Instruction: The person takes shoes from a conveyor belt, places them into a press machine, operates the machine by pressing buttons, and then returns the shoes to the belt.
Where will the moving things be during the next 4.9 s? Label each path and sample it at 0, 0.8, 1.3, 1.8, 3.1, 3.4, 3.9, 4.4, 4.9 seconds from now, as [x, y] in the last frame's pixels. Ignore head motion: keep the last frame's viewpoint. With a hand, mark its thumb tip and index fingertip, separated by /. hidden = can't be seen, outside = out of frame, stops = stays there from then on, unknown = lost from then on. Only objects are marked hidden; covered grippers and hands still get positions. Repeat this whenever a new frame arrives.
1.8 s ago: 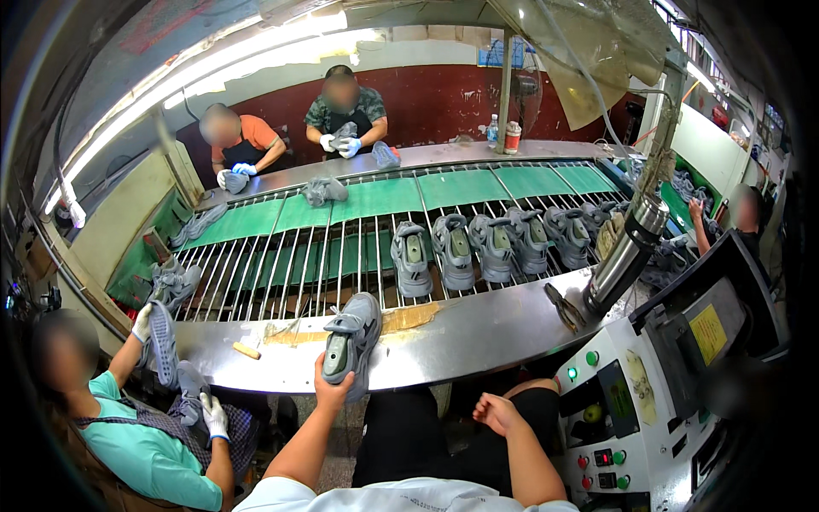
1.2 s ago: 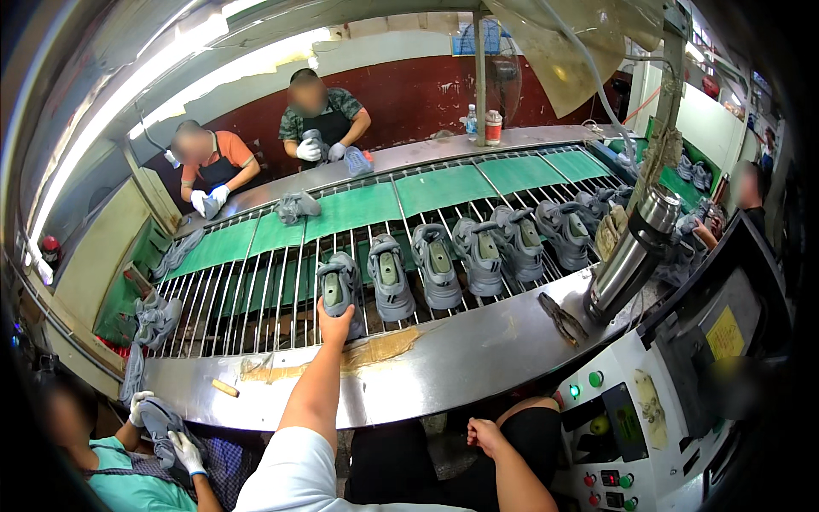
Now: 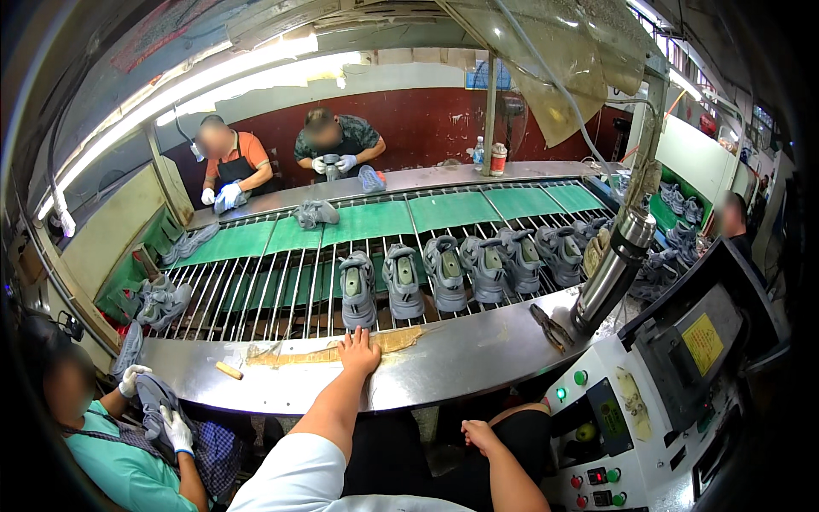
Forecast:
grey sneaker on a green last: [232, 200] [232, 200] [232, 200] [232, 200] [260, 230] [252, 268] [423, 383] [652, 491] hidden
left hand: [375, 346]/[364, 330] [379, 361]/[365, 344] [378, 365]/[366, 348] [388, 416]/[388, 410] [249, 259]/[245, 232] [221, 267]/[227, 271] [378, 390]/[400, 398] [573, 484]/[570, 496] [452, 357]/[446, 359]
right hand: [464, 421]/[463, 431] [454, 413]/[453, 422] [446, 399]/[447, 407] [451, 341]/[454, 346] [450, 361]/[455, 364] [455, 340]/[458, 344] [463, 389]/[464, 363] [652, 510]/[644, 467] unknown

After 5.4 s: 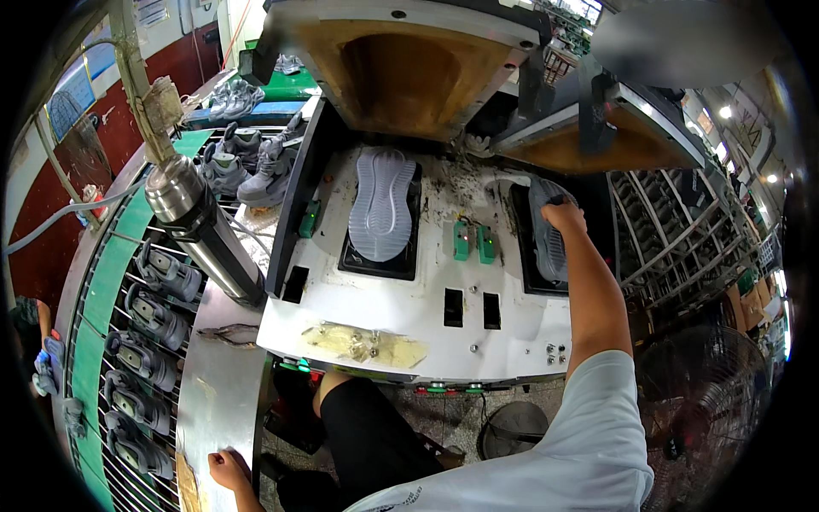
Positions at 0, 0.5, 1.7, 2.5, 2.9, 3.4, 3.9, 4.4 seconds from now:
grey sneaker on a green last: [381, 205] [381, 205] [392, 198] [285, 367] outside outside outside [150, 496]
grey sneaker on a green last: [74, 417] [74, 417] [74, 417] [74, 417] [74, 417] [74, 417] [146, 451] [295, 370]
left hand: [220, 454]/[224, 461] [296, 411]/[300, 414] [247, 463]/[252, 468] [277, 485]/[255, 457] outside outside outside [164, 493]/[154, 504]
right hand: [548, 214]/[568, 197] [586, 326]/[589, 332] [372, 194]/[415, 166] [336, 406]/[311, 366] outside [130, 479]/[128, 452] [114, 465]/[113, 454] [331, 358]/[305, 337]

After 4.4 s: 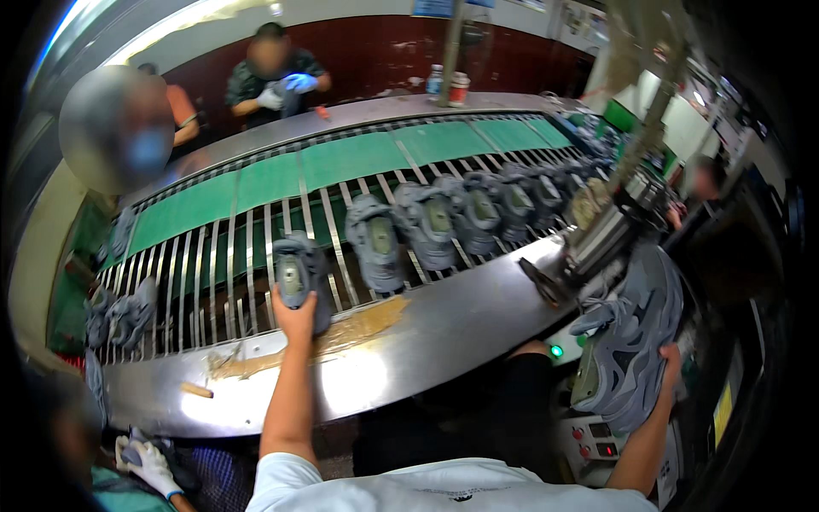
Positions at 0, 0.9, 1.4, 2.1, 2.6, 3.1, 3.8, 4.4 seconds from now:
grey sneaker on a green last: [301, 279] [353, 259] stops
grey sneaker on a green last: [633, 339] [678, 311] [686, 304] [671, 309] hidden hidden hidden hidden
left hand: [314, 293]/[279, 282] [346, 326]/[325, 309] [459, 338]/[444, 316] [572, 371]/[570, 362] [562, 409]/[564, 409] [562, 408]/[563, 409] [536, 371]/[539, 371] [432, 323]/[430, 325]
right hand: [663, 347]/[649, 328] [686, 290]/[699, 300] [677, 318]/[688, 318] [555, 465]/[549, 471] [523, 466]/[520, 469] [527, 465]/[519, 469] [679, 432]/[676, 437] [715, 394]/[726, 403]

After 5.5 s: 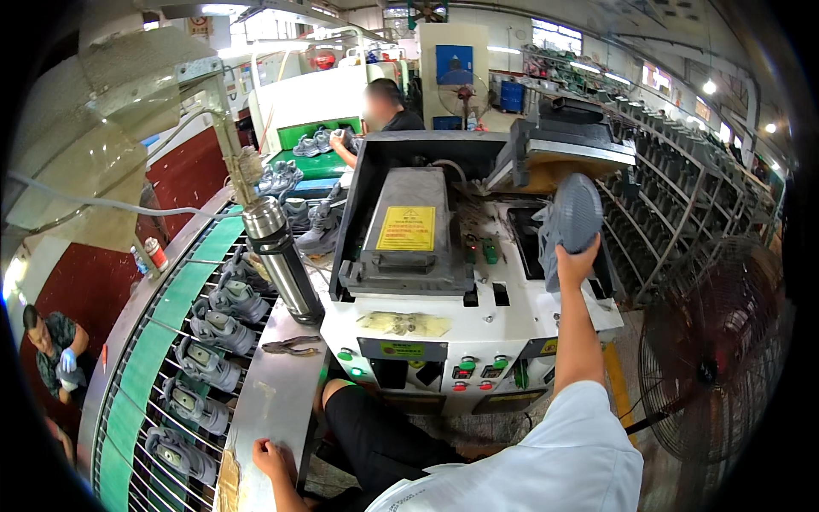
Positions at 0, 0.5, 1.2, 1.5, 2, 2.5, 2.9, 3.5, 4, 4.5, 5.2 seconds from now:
grey sneaker on a green last: [571, 228] [527, 283] outside outside outside outside [177, 485] [172, 476] stops
grey sneaker on a green last: [412, 236] [412, 236] [412, 236] [412, 236] [412, 236] [412, 236] [412, 236] [412, 236] [433, 235] [439, 226] outside
left hand: [269, 443]/[269, 442] [343, 444]/[327, 429] outside outside outside outside [199, 494]/[183, 500] [232, 510]/[212, 510] [241, 511]/outside [239, 510]/[222, 511] outside
right hand: [565, 246]/[604, 233] [542, 307]/[534, 285] [299, 471]/[311, 475] [351, 401]/[360, 406] [344, 401]/[353, 410] [348, 402]/[356, 410] [346, 403]/[355, 412] [382, 297]/[392, 299] [419, 217]/[436, 197] [434, 232]/[466, 213] outside

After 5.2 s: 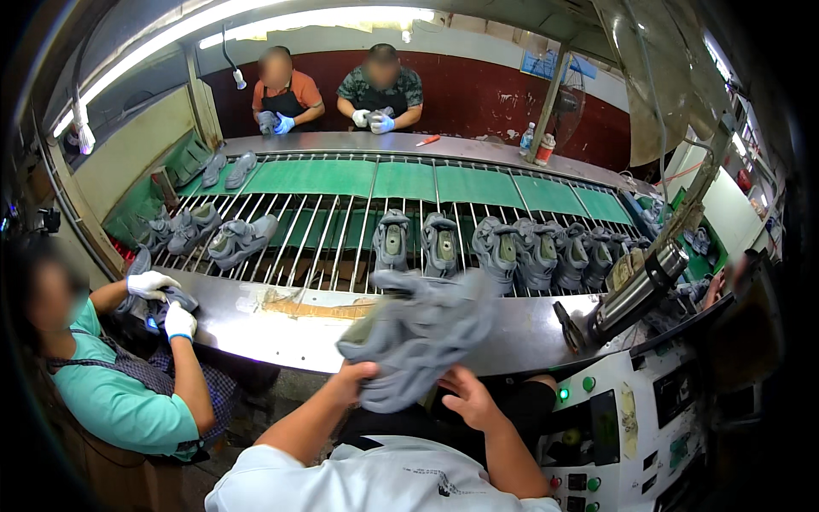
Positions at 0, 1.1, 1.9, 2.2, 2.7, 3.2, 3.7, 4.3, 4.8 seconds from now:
grey sneaker on a green last: [420, 333] [356, 238] [363, 252] stops
left hand: [379, 372]/[388, 341] [351, 281]/[330, 268] [477, 390]/[479, 382] [508, 416]/[513, 407] [509, 430]/[508, 426] [505, 429]/[502, 428] [514, 457]/[524, 445] [515, 472]/[524, 462] [511, 475]/[519, 466]
right hand: [446, 399]/[444, 370] [502, 392]/[501, 402] [535, 396]/[475, 384] [542, 424]/[480, 377] [511, 427]/[479, 378] [502, 435]/[477, 378] [520, 439]/[458, 386] [527, 460]/[461, 404] [512, 459]/[454, 403]

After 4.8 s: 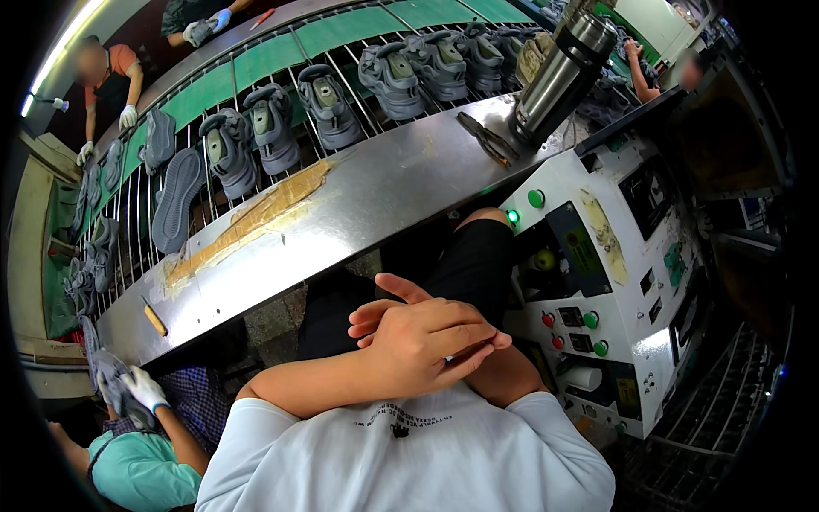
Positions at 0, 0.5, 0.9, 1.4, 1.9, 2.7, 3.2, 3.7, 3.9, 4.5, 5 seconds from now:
grey sneaker on a green last: [177, 200] [177, 200] [177, 200] [177, 200] [177, 200] [178, 195] [182, 250] [552, 220] [645, 291] [713, 327] [698, 316]
left hand: [487, 346]/[491, 332] [480, 341]/[486, 329] [474, 346]/[482, 333] [472, 336]/[483, 329] [459, 267]/[415, 243] [201, 207]/[186, 173] [155, 266]/[170, 247] [455, 239]/[464, 234] [472, 230]/[473, 238] [386, 211]/[383, 218] [391, 212]/[388, 216]
right hand: [477, 326]/[372, 272] [464, 330]/[368, 272] [460, 333]/[369, 274] [466, 310]/[374, 267] [459, 278]/[431, 244] [467, 254]/[470, 262] [448, 257]/[442, 257] [552, 264]/[527, 213] [643, 321]/[641, 277] [715, 324]/[730, 327] [698, 304]/[711, 308]

